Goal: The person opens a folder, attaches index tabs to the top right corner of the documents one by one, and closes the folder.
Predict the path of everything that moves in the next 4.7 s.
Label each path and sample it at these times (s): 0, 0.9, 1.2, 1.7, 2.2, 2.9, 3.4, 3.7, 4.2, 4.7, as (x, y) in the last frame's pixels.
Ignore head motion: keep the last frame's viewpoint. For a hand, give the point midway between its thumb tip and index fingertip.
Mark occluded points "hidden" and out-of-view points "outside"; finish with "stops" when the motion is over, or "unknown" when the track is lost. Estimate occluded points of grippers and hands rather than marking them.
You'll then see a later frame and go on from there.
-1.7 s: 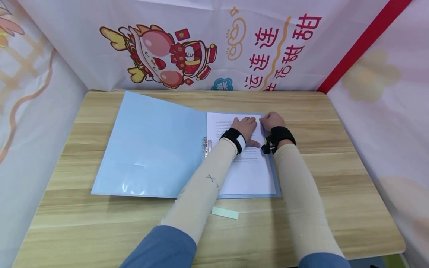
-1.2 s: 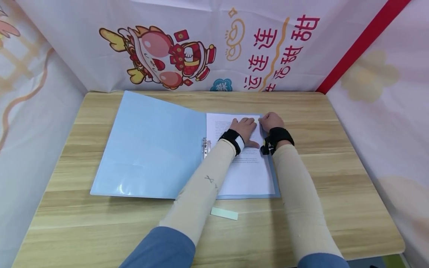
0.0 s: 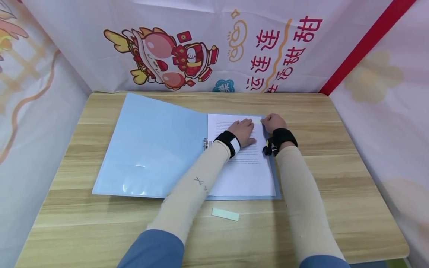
left hand: (251, 132) (247, 134) (247, 145) (248, 163) (247, 169) (245, 173) stops
right hand: (261, 122) (264, 119) (262, 123) (262, 139) (266, 157) (266, 162) (264, 163) stops

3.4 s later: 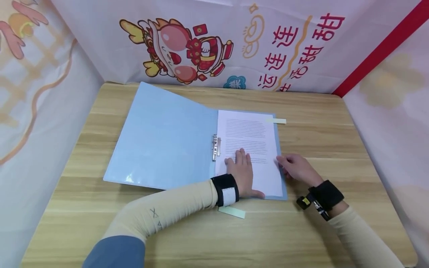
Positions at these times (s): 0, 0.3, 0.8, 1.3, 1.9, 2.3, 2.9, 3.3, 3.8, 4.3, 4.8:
pale green index tab: (277, 121) (277, 121) (277, 121) (277, 121) (277, 121) (277, 121) (277, 121) (277, 121) (280, 116) (266, 106) (204, 92)
printed white sheet: (247, 151) (247, 151) (247, 151) (247, 150) (249, 148) (250, 148) (249, 149) (250, 149) (248, 148) (244, 149) (213, 140)
left hand: (253, 174) (253, 174) (253, 173) (253, 173) (267, 184) (273, 181) (276, 176) (274, 170) (263, 166) (232, 159) (183, 163)
right hand: (274, 162) (274, 163) (273, 163) (273, 163) (274, 160) (276, 160) (276, 159) (275, 158) (278, 151) (275, 143) (267, 136)

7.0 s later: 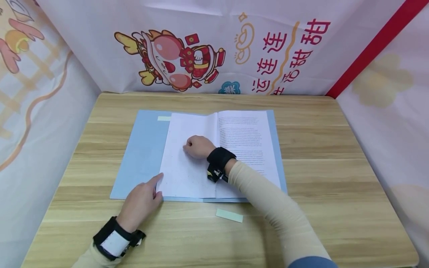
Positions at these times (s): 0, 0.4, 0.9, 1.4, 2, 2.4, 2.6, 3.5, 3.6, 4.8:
left hand: (157, 184) (160, 185) (160, 185) (160, 186) (161, 185) (163, 183) (164, 181) (182, 183) (187, 184) (191, 190)
right hand: (184, 150) (187, 150) (193, 152) (192, 153) (190, 152) (186, 152) (188, 153) (223, 186) (227, 194) (230, 217)

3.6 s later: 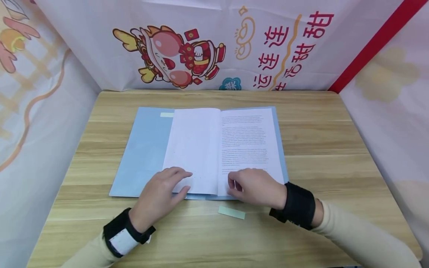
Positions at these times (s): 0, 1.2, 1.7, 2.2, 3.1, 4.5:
pale green index tab pad: (232, 212) (229, 212) (229, 215) (230, 205) (231, 178) (226, 179)
left hand: (188, 182) (192, 188) (192, 188) (194, 187) (217, 189) (222, 189)
right hand: (228, 192) (232, 215) (234, 217) (234, 207) (230, 184) (224, 185)

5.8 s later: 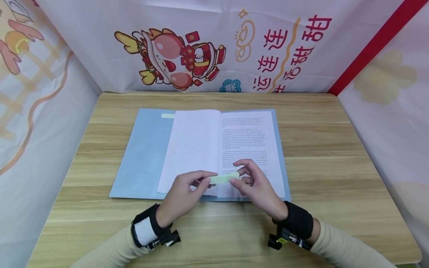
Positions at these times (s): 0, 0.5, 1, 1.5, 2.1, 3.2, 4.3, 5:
pale green index tab pad: (224, 178) (223, 177) (222, 177) (223, 176) (223, 176) (223, 175) (220, 176) (216, 187)
pale green index tab: hidden hidden hidden hidden hidden hidden (228, 175) (225, 183)
right hand: (229, 173) (226, 175) (226, 177) (226, 176) (227, 176) (228, 176) (232, 177) (229, 183)

